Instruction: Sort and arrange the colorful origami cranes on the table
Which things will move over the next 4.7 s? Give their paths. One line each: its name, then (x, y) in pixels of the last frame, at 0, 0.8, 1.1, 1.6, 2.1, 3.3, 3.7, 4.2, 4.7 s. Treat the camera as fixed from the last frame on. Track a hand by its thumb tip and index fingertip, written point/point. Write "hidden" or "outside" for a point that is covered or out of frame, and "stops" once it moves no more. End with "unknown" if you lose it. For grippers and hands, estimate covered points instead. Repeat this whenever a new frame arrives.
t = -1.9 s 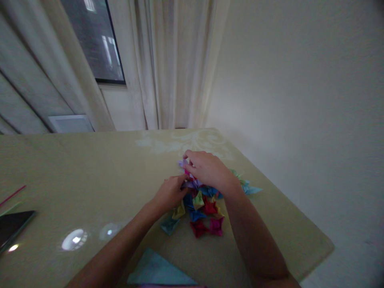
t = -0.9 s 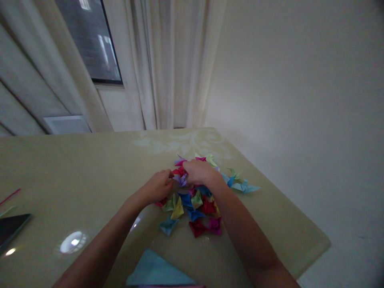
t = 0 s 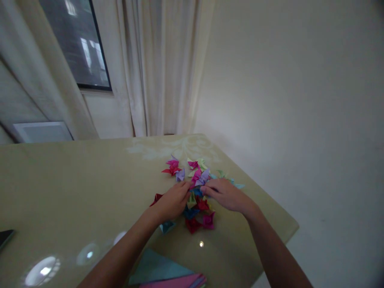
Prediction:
pile of colorful origami: (193, 196) (188, 199) (189, 204) (188, 197) (186, 197) (182, 197) (183, 197) (185, 198) (183, 200)
pale green origami pinwheel: (198, 165) (198, 165) (198, 165) (198, 165) (201, 164) (198, 167) (199, 155) stops
left hand: (191, 192)/(197, 189) (179, 190)/(182, 186) (190, 200)/(193, 200) (159, 171)/(158, 178) (160, 172)/(158, 181) (161, 175)/(157, 183) (159, 173)/(155, 182) (155, 170)/(150, 180) (149, 167)/(144, 178)
right hand: (201, 186)/(206, 197) (202, 207)/(198, 192) (203, 207)/(198, 190) (224, 176)/(223, 171) (209, 178)/(205, 165) (192, 169)/(191, 161) (194, 161)/(189, 157) (172, 148)/(170, 153) (170, 145)/(166, 159)

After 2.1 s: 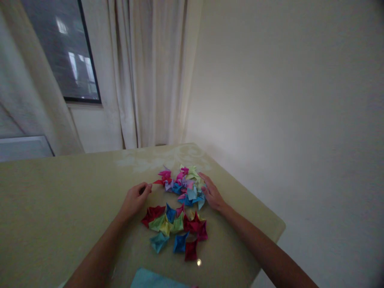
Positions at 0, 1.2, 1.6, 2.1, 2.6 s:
pale green origami pinwheel: (192, 174) (190, 176) (190, 165) stops
left hand: (153, 184)/(150, 194) (153, 187)/(149, 196) (151, 185)/(147, 195) (147, 182)/(142, 193) (141, 180)/(135, 192)
right hand: (201, 186)/(197, 174) (185, 179)/(183, 171) (186, 171)/(181, 167) (164, 159)/(161, 164) (162, 156)/(157, 171)

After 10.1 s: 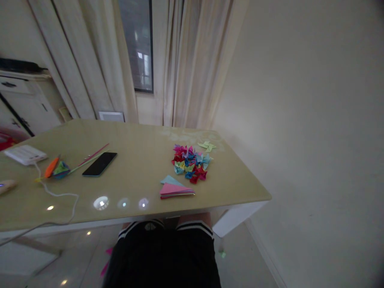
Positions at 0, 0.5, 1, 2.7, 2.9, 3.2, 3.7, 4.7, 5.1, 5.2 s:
pile of colorful origami: (191, 162) (191, 162) (191, 162) (191, 162) (191, 162) (193, 163) (187, 164) (184, 159) (179, 158) (176, 158)
stack of folded paper planes: (176, 189) (176, 189) (175, 188) (194, 143) (192, 148) (191, 149) (186, 150) (177, 151) (168, 151) (162, 152)
pale green origami pinwheel: (207, 146) (207, 146) (207, 146) (207, 146) (207, 146) (201, 147) (198, 146) (191, 143) (191, 143) (175, 143)
red folded paper plane: hidden hidden hidden hidden (176, 160) (190, 151) (184, 149) (155, 139) stops

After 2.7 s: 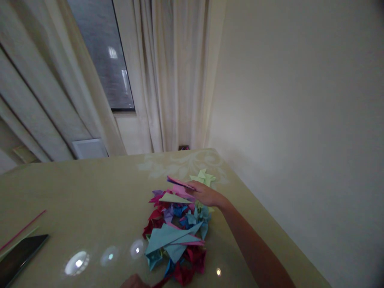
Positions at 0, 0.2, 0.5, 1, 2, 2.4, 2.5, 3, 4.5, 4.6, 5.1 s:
pile of colorful origami: (179, 224) (179, 224) (182, 224) (173, 227) (167, 217) (159, 215) (154, 217) (154, 228) (156, 219) (151, 217) (145, 217)
stack of folded paper planes: (180, 190) (179, 194) (177, 197) (170, 199) (157, 203) (142, 204) (130, 211) hidden hidden hidden hidden
pale green origami pinwheel: (203, 178) (203, 178) (195, 180) (190, 181) (178, 184) (178, 184) (148, 193) (48, 223) stops
red folded paper plane: hidden (144, 241) (172, 206) (158, 204) (99, 200) stops
right hand: (183, 191)/(182, 193) (188, 187)/(187, 177) (190, 176)/(194, 171) (163, 197)/(166, 198) (182, 209)/(186, 184) (147, 196)/(157, 196) (148, 202)/(157, 206) (178, 256)/(178, 208) (155, 279)/(150, 233) (157, 252)/(153, 214) unknown

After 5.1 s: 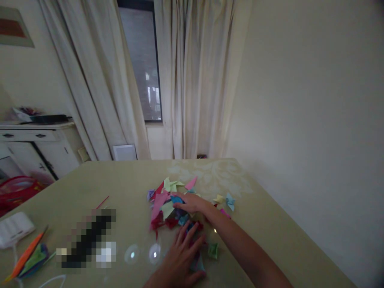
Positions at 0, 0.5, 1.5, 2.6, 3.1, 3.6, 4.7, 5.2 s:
pile of colorful origami: (179, 212) (179, 208) (174, 208) (170, 214) (175, 220) (174, 216) (184, 207) (180, 209)
pale green origami pinwheel: (172, 186) (172, 186) (172, 186) (172, 186) (167, 189) (164, 191) hidden hidden
red folded paper plane: (158, 190) (158, 190) (158, 190) hidden hidden hidden (162, 207) (153, 215)
left hand: (200, 276)/(204, 234) (198, 208)/(202, 202) (187, 222)/(193, 202) (190, 257)/(187, 221) (172, 180)/(169, 170) (164, 194)/(159, 186) (178, 221)/(178, 206) (194, 273)/(199, 234)

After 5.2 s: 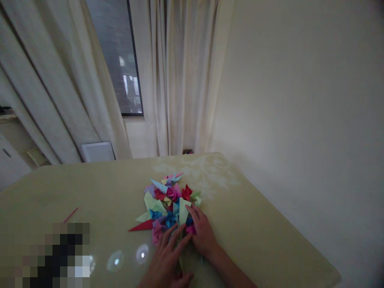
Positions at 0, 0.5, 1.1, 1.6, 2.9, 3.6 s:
pile of colorful origami: (170, 210) (170, 209) (169, 211) (170, 211) (156, 214) (156, 214)
left hand: (187, 274)/(191, 233) (183, 279)/(184, 230) (167, 248)/(180, 227) (162, 244)/(174, 224) (156, 229)/(154, 212) (155, 224)/(148, 210)
right hand: (188, 228)/(184, 206) (188, 224)/(183, 210) (183, 229)/(179, 219) (184, 226)/(184, 208) (164, 216)/(162, 211) (169, 193)/(168, 195)

